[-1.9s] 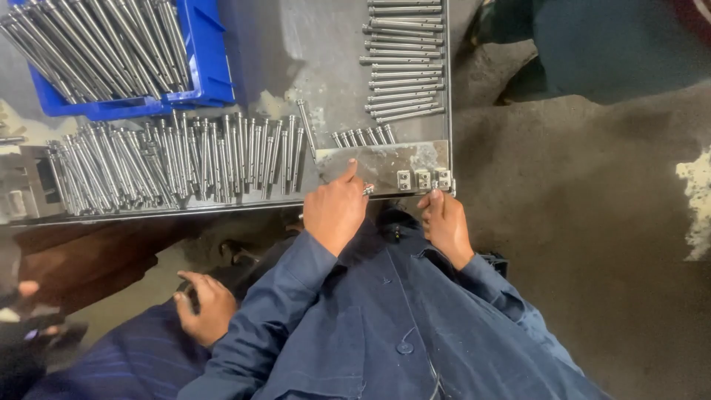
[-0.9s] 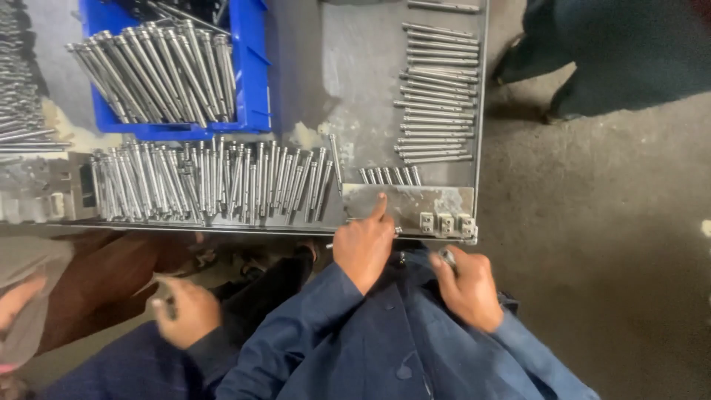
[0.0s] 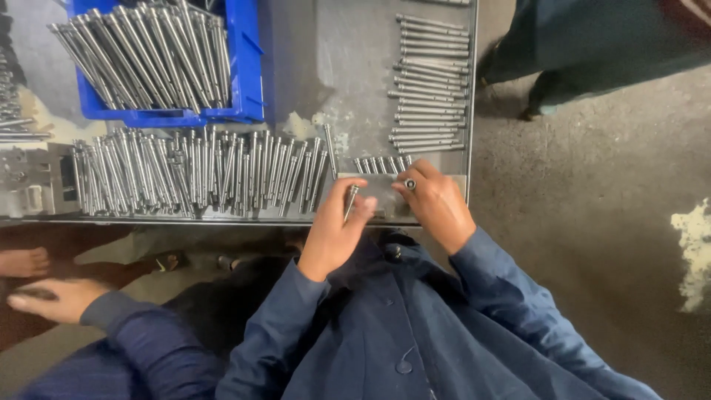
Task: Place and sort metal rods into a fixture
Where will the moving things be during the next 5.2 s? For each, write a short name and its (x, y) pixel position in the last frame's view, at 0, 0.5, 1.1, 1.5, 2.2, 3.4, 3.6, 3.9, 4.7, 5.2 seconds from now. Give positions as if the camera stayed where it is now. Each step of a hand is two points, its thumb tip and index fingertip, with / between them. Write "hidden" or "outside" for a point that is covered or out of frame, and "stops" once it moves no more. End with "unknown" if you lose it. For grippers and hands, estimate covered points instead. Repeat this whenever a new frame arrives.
steel rod: (409, 186) (426, 94) hidden hidden hidden hidden hidden hidden hidden hidden
steel rod: (350, 203) (348, 208) (422, 205) (434, 198) (446, 200) (453, 219) (454, 216) (456, 218) (450, 211) (448, 221)
steel rod: (331, 151) (331, 151) (331, 151) (316, 145) (316, 156) stops
left hand: (375, 198)/(365, 181) (350, 194)/(346, 181) (322, 127)/(302, 129) (311, 141)/(304, 148) (297, 176)/(283, 183) (323, 174)/(283, 138) (326, 173)/(286, 140) (321, 175)/(284, 140) (321, 168)/(287, 136) (314, 169)/(282, 137)
right hand: (395, 184)/(403, 182) (412, 112)/(414, 102) (431, 209)/(414, 219) (439, 204)/(426, 211) (452, 200)/(440, 214) (462, 210)/(436, 231) (462, 205)/(441, 231) (462, 211)/(439, 234) (452, 203)/(429, 219) (440, 210)/(433, 236)

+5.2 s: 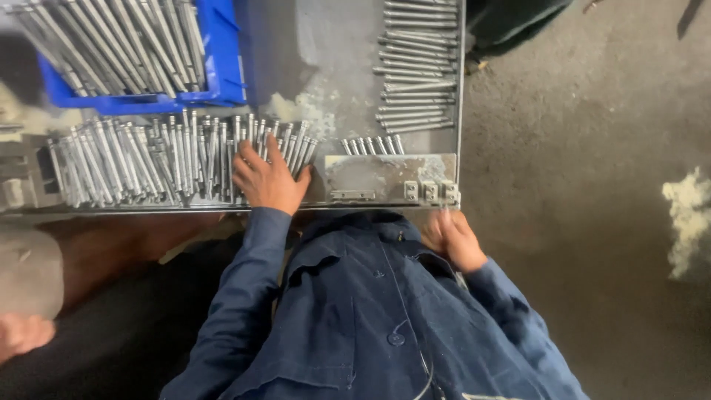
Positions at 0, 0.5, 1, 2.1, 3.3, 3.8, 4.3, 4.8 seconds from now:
steel rod: (447, 220) (365, 74) hidden hidden hidden hidden hidden hidden
bunch of steel rods: hidden hidden hidden (247, 135) (261, 197) (330, 225) (321, 210) (320, 204)
steel rod: hidden hidden hidden hidden hidden (349, 203) (456, 219) (440, 221)
left hand: (305, 169)/(268, 137) (305, 167)/(262, 135) (304, 163)/(245, 128) (261, 144)/(230, 127) (282, 186)/(274, 171) (358, 214)/(348, 191) (346, 205)/(336, 187) (341, 206)/(326, 180)
right hand: (438, 209)/(431, 235) (350, 80)/(392, 99) (260, 30)/(264, 37) (409, 199)/(400, 201) (336, 206)/(335, 185) (348, 197)/(345, 194) (461, 226)/(441, 226) (446, 224)/(425, 227)

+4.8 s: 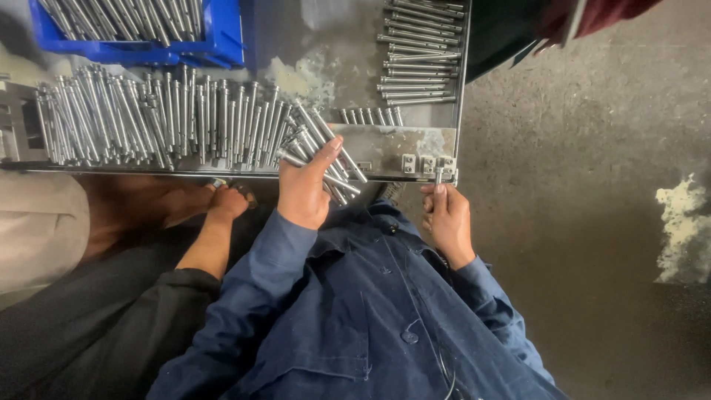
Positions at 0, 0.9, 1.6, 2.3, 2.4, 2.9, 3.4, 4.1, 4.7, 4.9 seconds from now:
bunch of steel rods: (321, 156) (322, 152) (330, 150) (306, 153) (321, 158) (389, 166) (336, 155) (333, 153) (316, 145) (323, 149)
steel rod: (438, 184) (441, 197) (458, 195) hidden hidden hidden hidden hidden hidden hidden
steel rod: hidden hidden hidden hidden hidden (456, 174) (448, 180) (447, 182) (453, 182) (443, 188)
left hand: (342, 158)/(329, 133) (334, 176)/(327, 136) (327, 185)/(333, 137) (319, 158)/(328, 135) (333, 142)/(330, 126) (421, 167)/(417, 155) (355, 140)/(351, 132) (351, 140)/(347, 131) (332, 134)/(326, 125) (342, 137)/(337, 127)
right hand: (443, 187)/(422, 190) (446, 179)/(429, 188) (449, 181)/(436, 208) outside (314, 63)/(308, 35) (459, 174)/(440, 177) (451, 185)/(431, 189) (463, 169)/(429, 189) (445, 178)/(437, 194) (451, 179)/(425, 189)

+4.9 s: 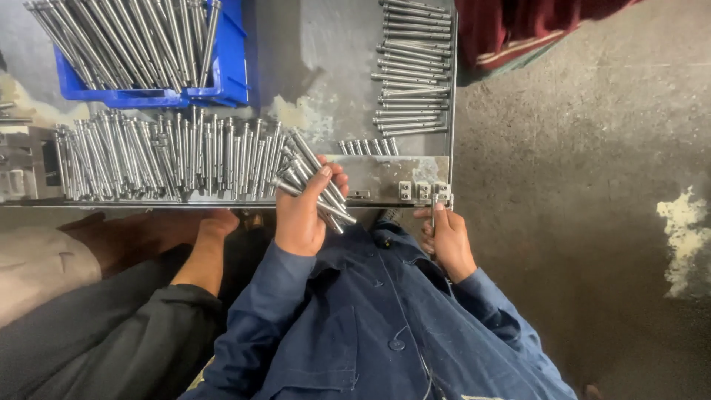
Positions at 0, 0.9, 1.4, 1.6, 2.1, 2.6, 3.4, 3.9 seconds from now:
bunch of steel rods: (312, 182) (291, 190) (305, 190) (300, 189) (305, 188) (357, 188) (339, 185) (332, 186)
steel rod: (433, 214) (450, 201) (412, 163) (412, 171) (435, 125) hidden hidden hidden
steel rod: hidden hidden hidden hidden hidden hidden (435, 208) (439, 228)
left hand: (330, 171)/(326, 161) (306, 175)/(302, 167) (320, 176)/(317, 165) (318, 175)/(314, 165) (323, 176)/(310, 165) (387, 184)/(378, 168) (361, 174)/(356, 162) (353, 171)/(346, 160)
right hand: (440, 206)/(416, 215) (447, 204)/(439, 219) (398, 161)/(403, 157) (390, 164)/(397, 160) (410, 118)/(405, 122) (409, 125)/(410, 140) (436, 212)/(415, 219) (443, 208)/(424, 226)

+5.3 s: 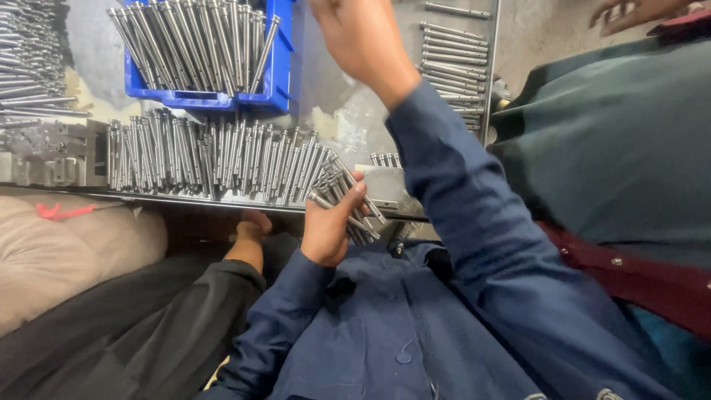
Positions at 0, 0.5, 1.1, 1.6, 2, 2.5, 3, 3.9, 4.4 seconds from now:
bunch of steel rods: (345, 200) (399, 229) (379, 209) (360, 209) (360, 209) (362, 209) (407, 214) (368, 200) (356, 201)
steel rod: hidden (439, 210) (467, 234) (480, 228) (438, 185) (451, 129) hidden hidden hidden
steel rod: hidden hidden hidden hidden hidden hidden (449, 208) (464, 215) (441, 174)
left hand: (361, 185)/(361, 176) (437, 233)/(434, 218) (400, 191)/(398, 190) (376, 189)/(376, 186) (376, 188)/(374, 185) (383, 195)/(376, 189) (442, 204)/(437, 201) (385, 184)/(383, 176) (374, 182)/(372, 175)
right hand: outside/(333, 15) (431, 216)/(426, 204) (471, 229)/(451, 232) (464, 222)/(463, 221) (423, 185)/(431, 184) (435, 141)/(438, 135) (449, 212)/(434, 214) (468, 226)/(469, 228) (432, 175)/(437, 172)

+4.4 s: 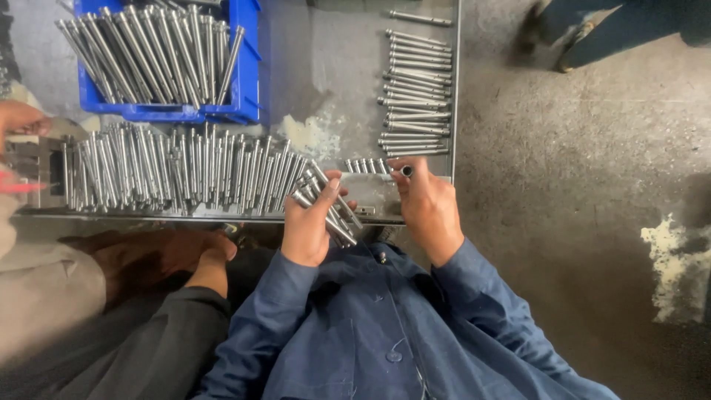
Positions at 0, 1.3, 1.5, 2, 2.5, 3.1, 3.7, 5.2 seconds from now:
bunch of steel rods: (323, 202) (331, 206) (330, 208) (324, 209) (322, 207) (341, 210) (379, 214) (364, 207)
steel rod: (404, 171) (412, 168) (412, 175) (434, 157) (397, 180) (416, 97) hidden hidden
steel rod: hidden hidden hidden hidden hidden hidden (445, 224) (442, 240)
left hand: (340, 183)/(338, 176) (345, 187)/(340, 179) (340, 187)/(337, 179) (336, 189)/(333, 181) (334, 187)/(331, 179) (355, 190)/(356, 187) (398, 192)/(402, 185) (382, 200)/(377, 200)
right hand: (395, 173)/(400, 170) (394, 168)/(399, 167) (400, 171)/(386, 173) (428, 155)/(412, 172) (381, 177)/(387, 185) (427, 105)/(403, 98) (450, 229)/(431, 235) (445, 218)/(423, 235)

